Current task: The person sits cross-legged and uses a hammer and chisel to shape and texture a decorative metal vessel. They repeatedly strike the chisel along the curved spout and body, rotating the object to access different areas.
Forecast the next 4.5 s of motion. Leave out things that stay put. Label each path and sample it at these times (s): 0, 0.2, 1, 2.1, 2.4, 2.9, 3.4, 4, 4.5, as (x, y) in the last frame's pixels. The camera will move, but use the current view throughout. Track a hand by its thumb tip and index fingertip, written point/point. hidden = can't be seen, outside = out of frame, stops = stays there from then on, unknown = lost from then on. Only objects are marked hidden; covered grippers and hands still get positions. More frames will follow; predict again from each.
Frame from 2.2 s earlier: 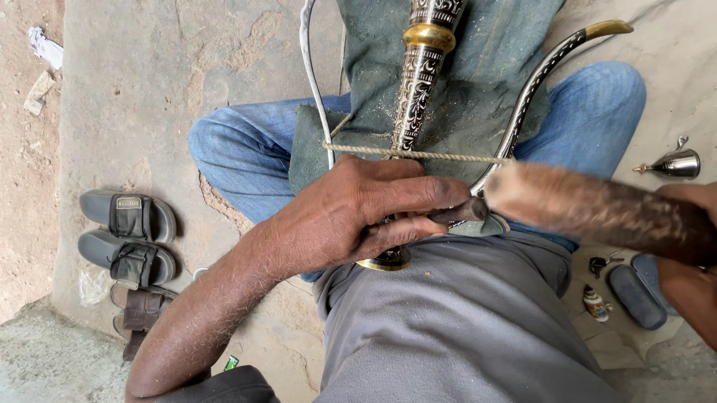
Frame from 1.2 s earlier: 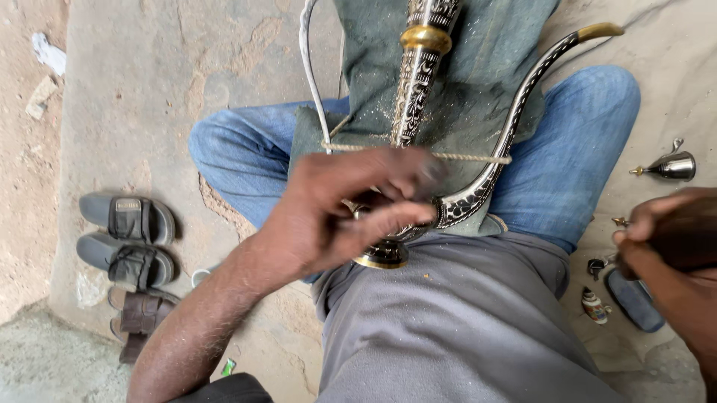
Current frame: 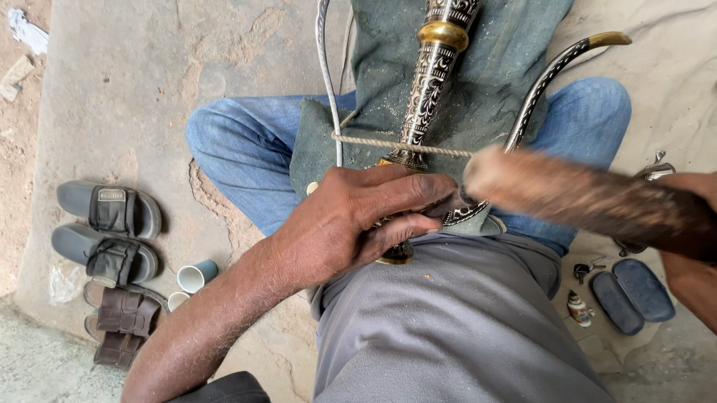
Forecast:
wooden mallet stick: (594, 201) (614, 179) (596, 196) (698, 203) (598, 194) (615, 202) (708, 195) (708, 225) (715, 237)
small metal chisel: (446, 204) (447, 201) (446, 198) (448, 204) (449, 209) (455, 216) (461, 210) (465, 213) (468, 217)
left hand: (436, 234)/(452, 184) (434, 229)/(448, 181) (436, 229)/(450, 179) (435, 231)/(455, 182) (433, 236)/(455, 194) (433, 241)/(459, 198) (443, 242)/(467, 191) (447, 241)/(477, 195) (444, 243)/(478, 193)
right hand: (644, 216)/(644, 195) (647, 221)/(651, 206) (644, 220)/(651, 207) (639, 224)/(648, 214) (646, 232)/(632, 212) (639, 239)/(644, 237) (653, 256)/(655, 254) (655, 257)/(656, 255) (661, 259)/(665, 259)

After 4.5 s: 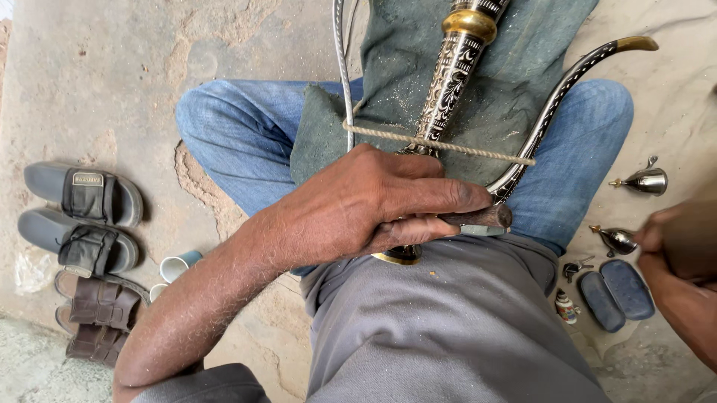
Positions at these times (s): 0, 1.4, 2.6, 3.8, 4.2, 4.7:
wooden mallet stick: (692, 241) (622, 285) (484, 53) (495, 116) (535, 59) (492, 123)
small metal chisel: (476, 217) (360, 125) (369, 167) (387, 173) (392, 172) (398, 178)
left hand: (451, 243)/(487, 193) (377, 173)/(374, 122) (393, 189)/(366, 146) (399, 203)/(382, 167) (401, 209)/(389, 167) (408, 213)/(396, 163)
right hand: (641, 260)/(644, 260) (556, 249)/(628, 231) (568, 108)/(565, 78) (555, 149)/(530, 88) (541, 170)/(521, 125) (533, 166)/(513, 90)

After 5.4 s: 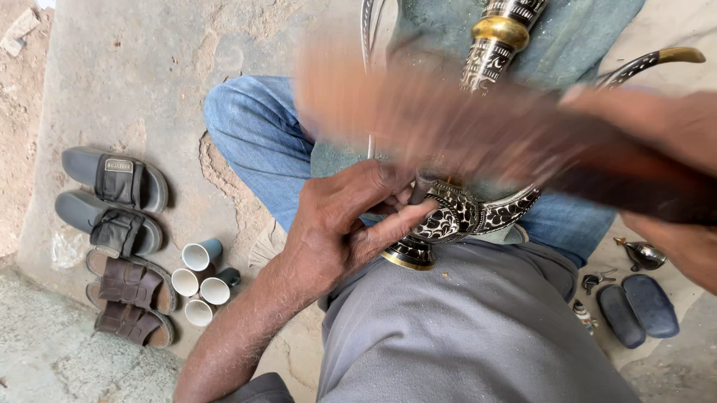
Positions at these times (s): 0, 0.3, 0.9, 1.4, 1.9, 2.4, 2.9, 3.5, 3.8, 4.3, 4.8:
wooden mallet stick: (515, 134) (501, 122) (690, 209) (590, 213) (701, 265) (558, 75) (550, 95) (573, 141) (580, 151) (608, 124) (704, 162)
small metal chisel: (420, 190) (423, 186) (450, 190) (454, 205) (430, 145) (420, 149) (426, 149) (433, 164) (440, 167) (449, 170) (459, 176)
left hand: (422, 221)/(410, 189) (421, 220)/(412, 176) (442, 225)/(453, 173) (439, 224)/(461, 192) (431, 191)/(431, 128) (424, 190)/(416, 130) (429, 193)/(425, 128) (434, 201)/(431, 148) (436, 205)/(444, 136) (442, 209)/(460, 151) (443, 213)/(463, 153)
right hand: (581, 187)/(557, 106) (578, 193)/(563, 117) (619, 171)/(639, 107) (649, 247)/(688, 214) (670, 192)/(686, 154) (651, 135)/(645, 99) (642, 144)/(613, 123) (650, 170)/(652, 136) (654, 180)/(661, 153) (660, 187)/(668, 172) (667, 201)/(682, 185)

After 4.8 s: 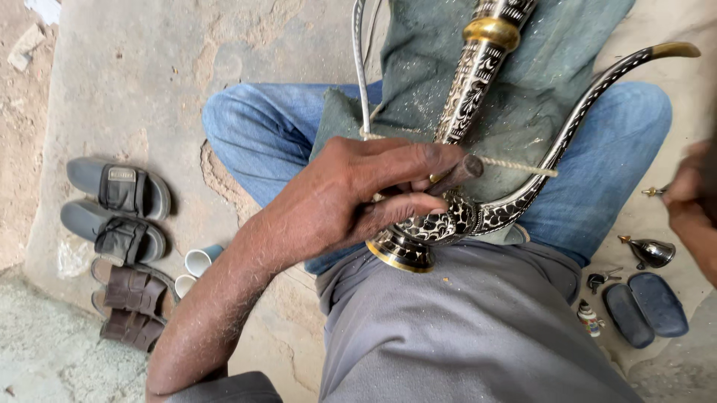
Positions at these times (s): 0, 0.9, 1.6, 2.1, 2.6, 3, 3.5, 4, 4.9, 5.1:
wooden mallet stick: (708, 157) hidden (680, 85) (671, 68) (619, 128) (586, 166) (596, 156) (653, 30) (707, 183) outside
small metal chisel: (455, 177) (461, 182) (454, 149) (449, 148) (421, 165) (434, 188) (439, 188) (403, 152) (412, 176) (438, 182)
left hand: (440, 214)/(458, 154) (441, 218)/(465, 160) (443, 195)/(461, 130) (442, 192)/(455, 129) (426, 209)/(429, 160) (428, 218)/(439, 169) (432, 215)/(443, 166) (422, 193)/(402, 145) (426, 210)/(414, 160) (432, 221)/(440, 166)

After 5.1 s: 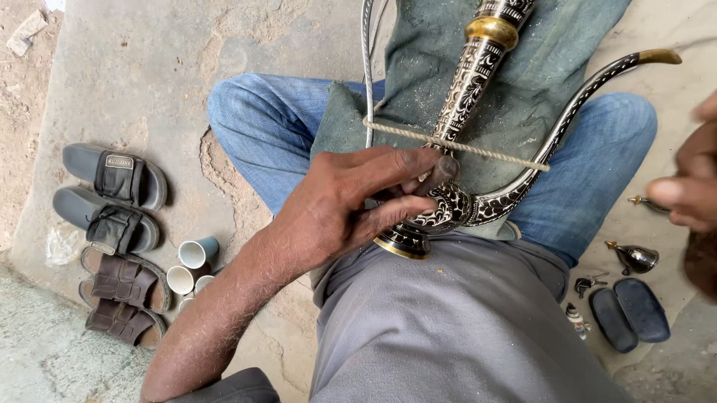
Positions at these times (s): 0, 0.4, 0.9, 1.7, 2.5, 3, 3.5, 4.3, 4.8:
wooden mallet stick: (702, 235) (703, 233) (689, 276) (660, 164) (622, 224) (664, 236) outside (664, 260) outside
small metal chisel: (437, 177) (450, 187) (426, 153) (459, 172) (465, 187) (475, 192) (480, 195) (481, 202) (487, 173)
left hand: (429, 214)/(439, 161) (434, 216)/(444, 173) (426, 188)/(436, 136) (441, 207)/(464, 155) (447, 215)/(486, 165) (453, 219)/(496, 175) (455, 218)/(498, 176) (454, 223)/(501, 188) (460, 207)/(498, 162)
right hand: (636, 175)/(665, 145) (630, 217)/(655, 186) (649, 220)/(679, 194) (621, 245)/(643, 240) (632, 268)/(660, 258) (631, 282)/(654, 274) (632, 306)/(652, 303) (632, 301)/(650, 285) (615, 283)/(645, 255)

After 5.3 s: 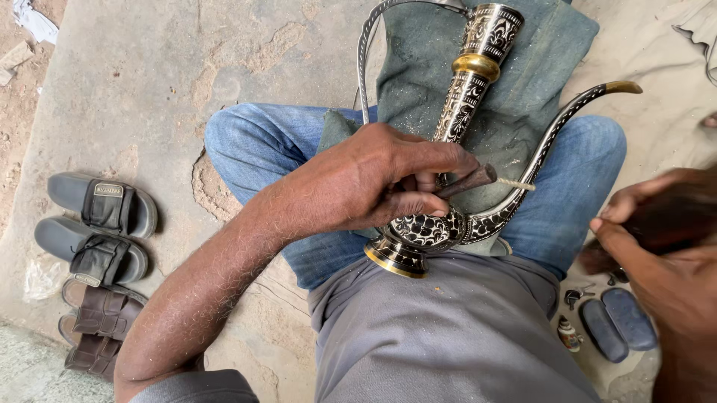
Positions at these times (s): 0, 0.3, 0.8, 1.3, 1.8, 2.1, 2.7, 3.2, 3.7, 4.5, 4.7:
wooden mallet stick: (661, 222) (578, 186) (629, 276) (629, 166) (660, 175) (585, 200) (597, 210) (604, 215) (671, 247) (606, 240) (588, 240)
small metal chisel: (466, 182) (463, 184) (473, 170) (476, 175) (479, 181) (483, 184) (487, 195) (486, 202) (489, 208) (491, 216) (488, 218)
left hand: (452, 214)/(479, 162) (447, 216)/(471, 169) (454, 206)/(475, 157) (463, 211)/(485, 164) (463, 214)/(488, 165) (464, 215)/(493, 164) (468, 223)/(504, 176) (467, 227)/(502, 189) (467, 234)/(502, 197) (466, 237)/(510, 205) (470, 238)/(511, 207)
right hand: (608, 241)/(637, 217) (604, 223)/(615, 208) (567, 244)/(632, 224) (600, 236)/(625, 211) (596, 238)/(613, 208) (597, 255)/(610, 227) (589, 249)/(607, 221) (588, 253)/(608, 236) (593, 258)/(617, 234) (603, 265)/(625, 255) (600, 271)/(622, 257)

